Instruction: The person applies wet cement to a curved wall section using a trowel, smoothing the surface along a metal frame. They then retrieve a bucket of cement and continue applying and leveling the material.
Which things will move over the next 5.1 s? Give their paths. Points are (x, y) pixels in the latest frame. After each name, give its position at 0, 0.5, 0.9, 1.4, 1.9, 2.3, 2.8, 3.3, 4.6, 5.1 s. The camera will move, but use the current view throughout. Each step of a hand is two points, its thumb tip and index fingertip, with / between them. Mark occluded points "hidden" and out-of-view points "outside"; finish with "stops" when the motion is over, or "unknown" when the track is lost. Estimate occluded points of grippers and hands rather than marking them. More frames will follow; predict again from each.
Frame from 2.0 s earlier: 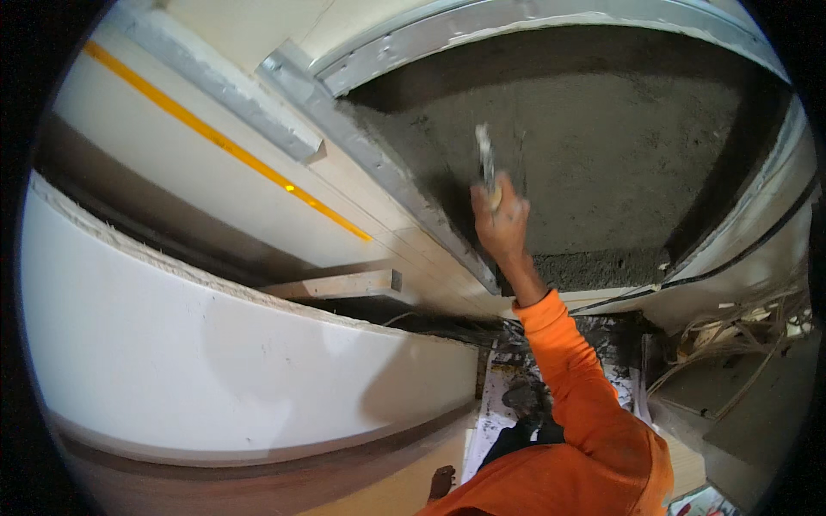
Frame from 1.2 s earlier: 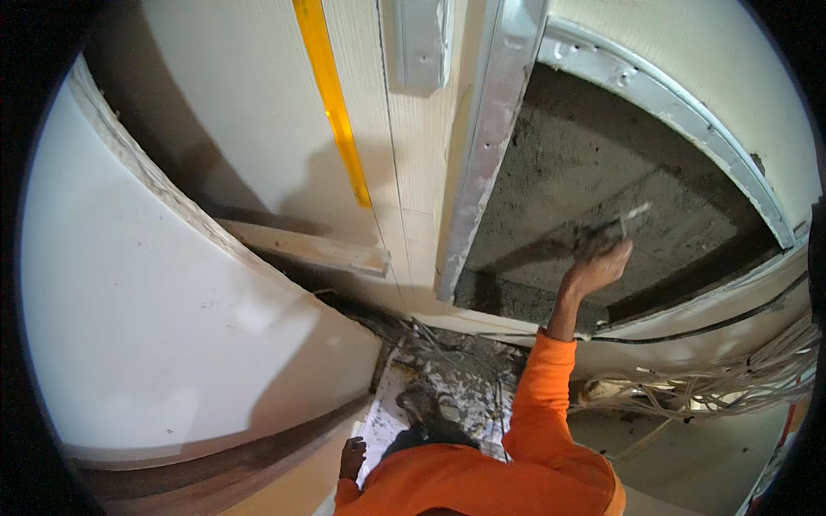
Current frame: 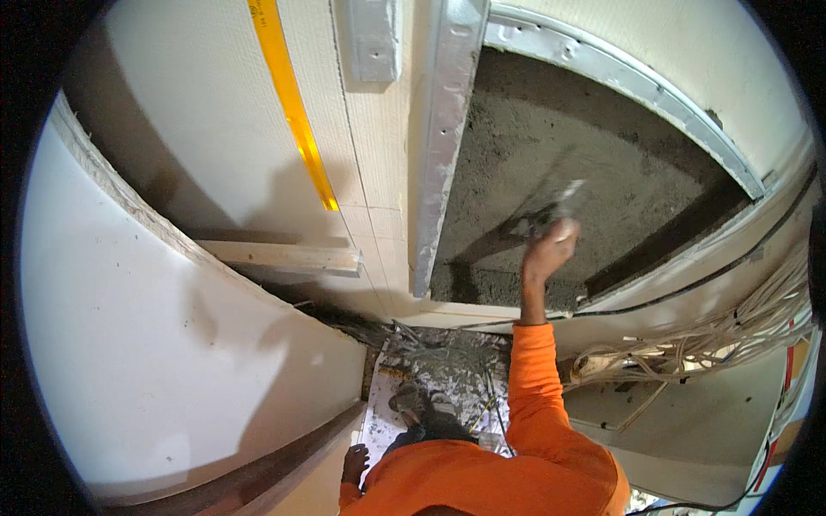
rectangular plastering trowel: (555, 212) (581, 175) (595, 199) (616, 266) (480, 251) (501, 256) (494, 171) (503, 158) (509, 162) (478, 207)
left hand: (367, 450)/(364, 446) (367, 461)/(364, 455) (363, 455)/(363, 449) (370, 439)/(368, 435) (470, 332)/(465, 313) (503, 300)/(492, 284) (508, 189)/(487, 184) (522, 190)/(507, 193) (522, 182)/(517, 192) (485, 212)/(479, 221)
right hand: (547, 211)/(548, 217) (573, 190)/(569, 194) (594, 210)/(591, 212) (606, 276)/(607, 272) (484, 286)/(481, 270) (543, 300)/(524, 285) (587, 328)/(578, 323) (587, 332)/(579, 329) (602, 340)/(590, 343) (581, 360)/(574, 353)

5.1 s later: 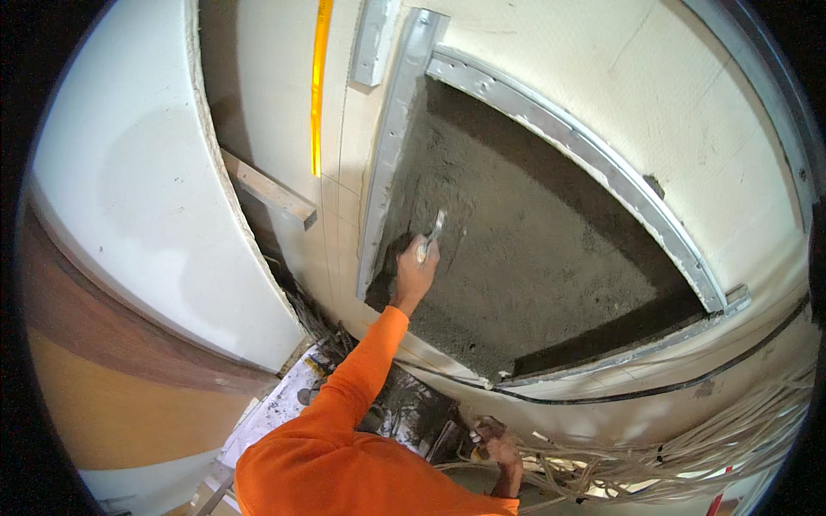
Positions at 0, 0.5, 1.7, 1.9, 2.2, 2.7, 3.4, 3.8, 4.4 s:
rectangular plastering trowel: (435, 232) (444, 203) (446, 213) (447, 195) (453, 178) (455, 179) (440, 238) (440, 241) (454, 235)
left hand: (438, 238)/(432, 245) (449, 214)/(439, 217) (450, 225)/(440, 232) (452, 211)/(441, 221) (460, 199)/(449, 211) (459, 205)/(444, 215) (447, 253)/(437, 258) (447, 248)/(440, 246) (461, 239)/(454, 239)
right hand: (480, 431)/(478, 423) (470, 434)/(468, 421) (410, 456)/(414, 449) (413, 448)/(411, 446) (408, 457)/(407, 454) (396, 460)/(396, 456) (425, 442)/(422, 436) (444, 447)/(444, 435) (458, 442)/(457, 431)

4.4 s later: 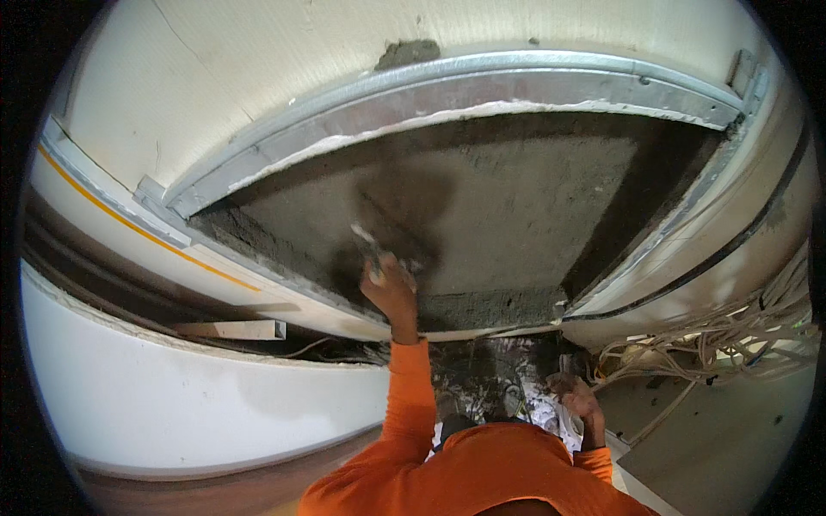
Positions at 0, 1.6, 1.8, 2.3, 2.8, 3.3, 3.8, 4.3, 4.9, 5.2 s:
rectangular plastering trowel: (381, 248) (415, 232) (439, 199) (423, 204) (373, 249) (401, 257) (340, 256) (328, 245) (411, 305) (434, 380)
left hand: (387, 248)/(388, 248) (439, 234)/(424, 240) (476, 210)/(460, 211) (435, 211)/(440, 227) (372, 240)/(381, 247) (401, 252)/(406, 261) (348, 246)/(359, 256) (337, 240)/(336, 243) (426, 327)/(430, 319) (434, 402)/(447, 392)
right hand: (556, 392)/(552, 379) (563, 378)/(559, 367) (572, 400)/(571, 387) (581, 389)/(579, 381) (583, 381)/(582, 371) (572, 385)/(570, 370) (583, 397)/(582, 386) (571, 397)/(569, 391) (542, 421)/(541, 408) (435, 423)/(451, 399)

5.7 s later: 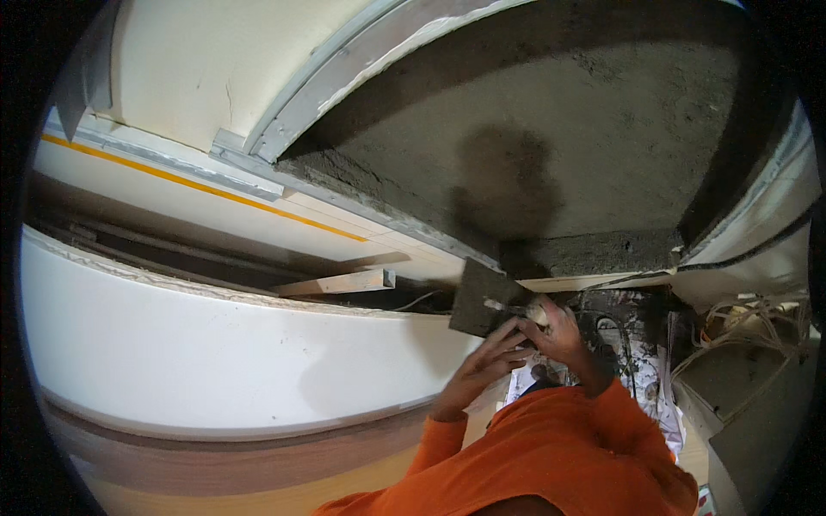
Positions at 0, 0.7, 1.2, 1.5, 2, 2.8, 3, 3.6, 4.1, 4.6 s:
rectangular plastering trowel: (503, 307) (364, 212) (353, 203) (443, 228) (442, 238) (329, 193) (355, 206) (474, 271) (416, 245) (411, 239)
left hand: (504, 365)/(512, 329) (510, 416)/(511, 413) (490, 397)/(493, 392) (502, 389)/(504, 384) (490, 367)/(492, 361) (468, 379)/(468, 374) (452, 373)/(454, 366) (397, 289)/(389, 267) (401, 251)/(350, 230) (401, 249)/(339, 231)
right hand: (518, 326)/(532, 293) (396, 219)/(412, 205) (385, 208)/(401, 192) (450, 228)/(460, 227) (447, 237)/(456, 233) (356, 207)/(370, 196) (372, 211)/(385, 206) (486, 273)/(498, 264) (435, 248)/(448, 240) (430, 250)/(444, 236)

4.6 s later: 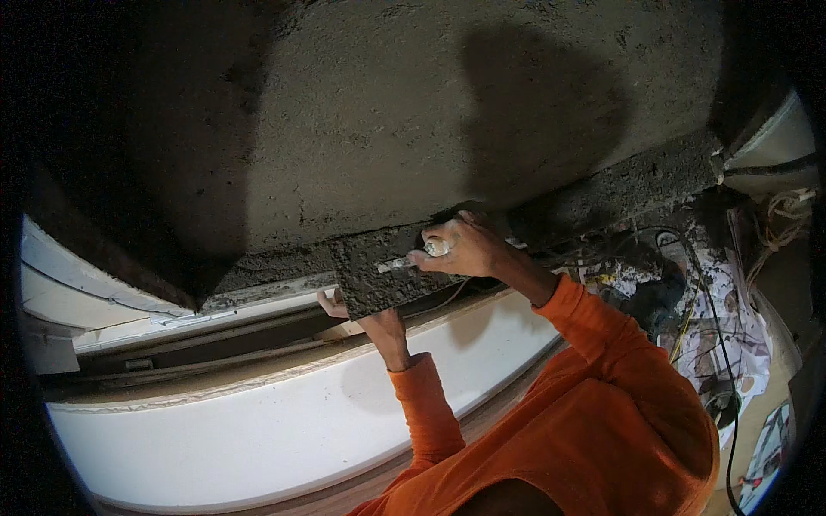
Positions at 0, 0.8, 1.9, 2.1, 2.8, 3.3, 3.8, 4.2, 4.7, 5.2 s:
rectangular plastering trowel: (398, 264) (337, 255) (705, 372) (713, 349) (673, 431) (646, 437) (675, 393) (688, 381) stops
cement bucket: (723, 409) (723, 409) (723, 409) (723, 409) (723, 409) (723, 409) (723, 409) (723, 409) (715, 408) (664, 423)
left hand: (386, 283)/(321, 293) (388, 278)/(337, 275) (585, 389)/(586, 367) (595, 380)/(598, 363) (580, 360)/(582, 355) (598, 335)/(604, 329) (599, 377)/(606, 364) (608, 379)/(616, 370) (609, 379)/(617, 369) (635, 424)/(634, 395)
right hand: (419, 270)/(435, 241) (352, 266)/(382, 233) (695, 376)/(703, 368) (701, 354)/(709, 348) (678, 422)/(679, 420) (650, 436)/(647, 439) (670, 392)/(668, 393) (682, 392)/(682, 397) (700, 404)/(700, 400) (638, 420)/(636, 413)

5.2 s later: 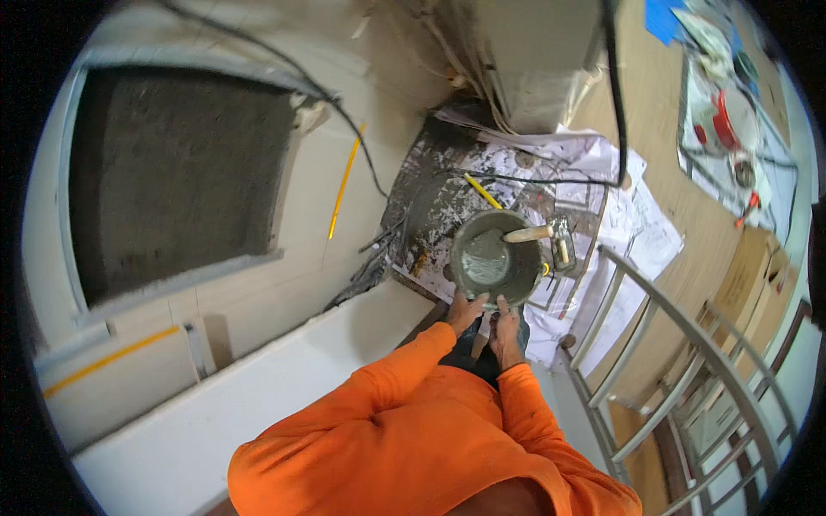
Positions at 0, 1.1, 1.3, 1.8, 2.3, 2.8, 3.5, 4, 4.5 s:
cement bucket: (496, 259) (314, 218) (307, 210) (300, 172) (296, 167) (287, 204) (285, 238) (288, 245) (267, 254)
small rounded trowel with wooden handle: (507, 239) (342, 141) (328, 87) (336, 84) (331, 118) (326, 104) (319, 123) (304, 201) (279, 188)
left hand: (488, 296)/(470, 283) (334, 247)/(339, 251) (331, 231)/(336, 233) (320, 189)/(329, 194) (312, 183)/(322, 186) (314, 224)/(322, 225) (311, 253)/(319, 253) (314, 261)/(328, 271) (294, 267)/(303, 268)
right hand: (503, 296)/(500, 296) (332, 166)/(341, 142) (326, 109)/(328, 77) (331, 119)/(322, 88) (334, 141)/(318, 117) (325, 157)/(317, 121) (319, 158)/(313, 127) (317, 217)/(293, 195) (274, 188)/(260, 184)

